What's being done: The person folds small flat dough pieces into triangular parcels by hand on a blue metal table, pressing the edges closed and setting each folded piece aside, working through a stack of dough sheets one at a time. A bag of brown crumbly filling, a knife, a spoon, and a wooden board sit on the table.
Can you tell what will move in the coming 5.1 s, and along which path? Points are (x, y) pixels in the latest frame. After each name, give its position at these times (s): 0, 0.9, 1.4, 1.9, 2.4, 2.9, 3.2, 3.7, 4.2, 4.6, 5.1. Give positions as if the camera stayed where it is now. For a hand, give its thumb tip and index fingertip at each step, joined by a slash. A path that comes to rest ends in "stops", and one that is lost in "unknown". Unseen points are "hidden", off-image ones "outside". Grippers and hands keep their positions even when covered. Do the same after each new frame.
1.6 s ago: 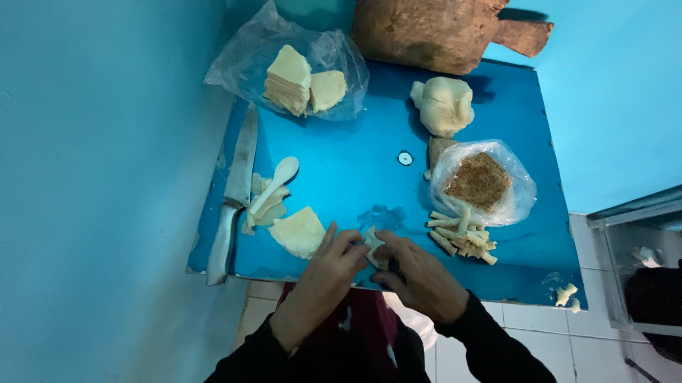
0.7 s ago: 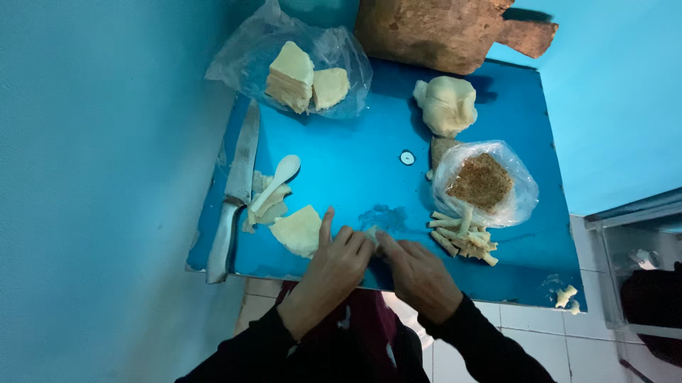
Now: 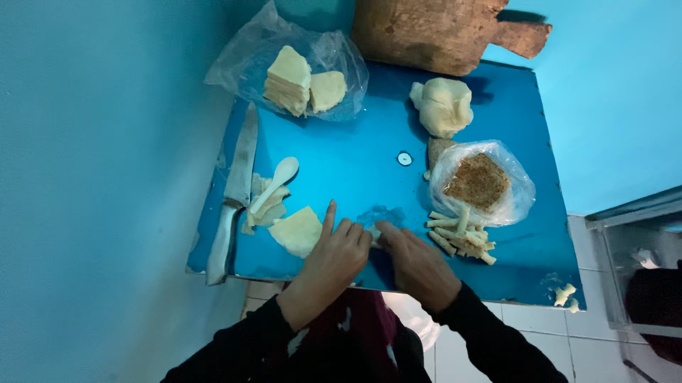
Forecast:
bunch of thin dough rolls: (460, 235) (460, 235) (460, 235) (460, 235) (460, 235) (460, 235) (456, 233) (466, 240) (470, 234) (483, 240) (515, 262)
left hand: (357, 244)/(357, 242) (360, 259)/(360, 242) (377, 259)/(367, 213) (361, 238)/(358, 206) (351, 252)/(349, 219) (306, 234)/(307, 217) (439, 255)/(427, 210) (436, 245)/(445, 225) (463, 243)/(458, 222) (463, 229)/(465, 221) (543, 259)/(533, 236)
right hand: (390, 252)/(383, 222) (398, 264)/(386, 232) (399, 253)/(386, 210) (382, 235)/(395, 192) (469, 234)/(486, 200) (484, 243)/(480, 207) (479, 247)/(484, 208) (442, 259)/(483, 211) (443, 245)/(489, 209) (465, 240)/(507, 218) (531, 259)/(516, 235)

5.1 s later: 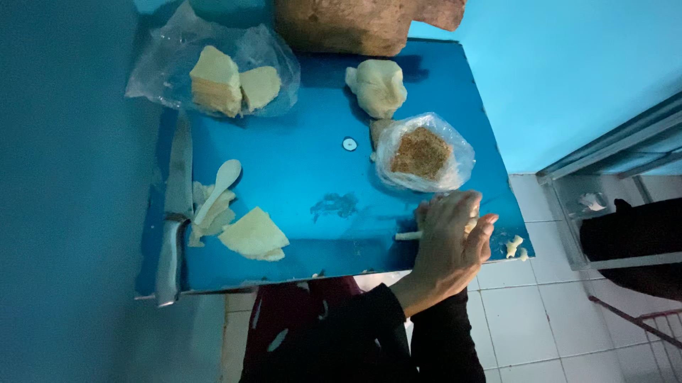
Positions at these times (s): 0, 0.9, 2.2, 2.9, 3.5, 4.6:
bunch of thin dough rolls: (467, 224) (412, 231) hidden hidden hidden hidden
thin pale dough sheet: (254, 232) (254, 232) (254, 232) (240, 234) (361, 156) (337, 230)
left hand: (492, 217)/(481, 197) (414, 256)/(409, 229) (263, 358)/(258, 348) (246, 266)/(243, 258) (284, 260)/(278, 241) (336, 272)/(337, 252)
right hand: (486, 219)/(470, 200) (458, 227)/(426, 198) (404, 262)/(401, 267) (274, 239)/(263, 206) (388, 170)/(400, 150) (362, 216)/(345, 200)

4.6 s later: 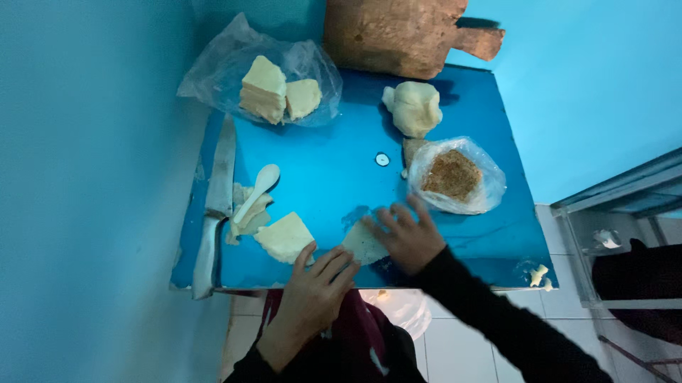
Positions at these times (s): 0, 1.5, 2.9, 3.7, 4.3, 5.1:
thin pale dough sheet: (364, 243) (359, 243) (363, 243) (362, 236) (363, 234) (361, 229)
left hand: (353, 285)/(355, 265) (348, 250)/(333, 247) (354, 270)/(353, 249) (353, 242)/(356, 241) (352, 239)/(352, 243) (363, 255)/(350, 224)
right hand: (382, 232)/(367, 213) (372, 248)/(368, 222) (385, 252)/(383, 211) (369, 244)/(362, 193) (372, 240)/(372, 187) (382, 252)/(369, 217)

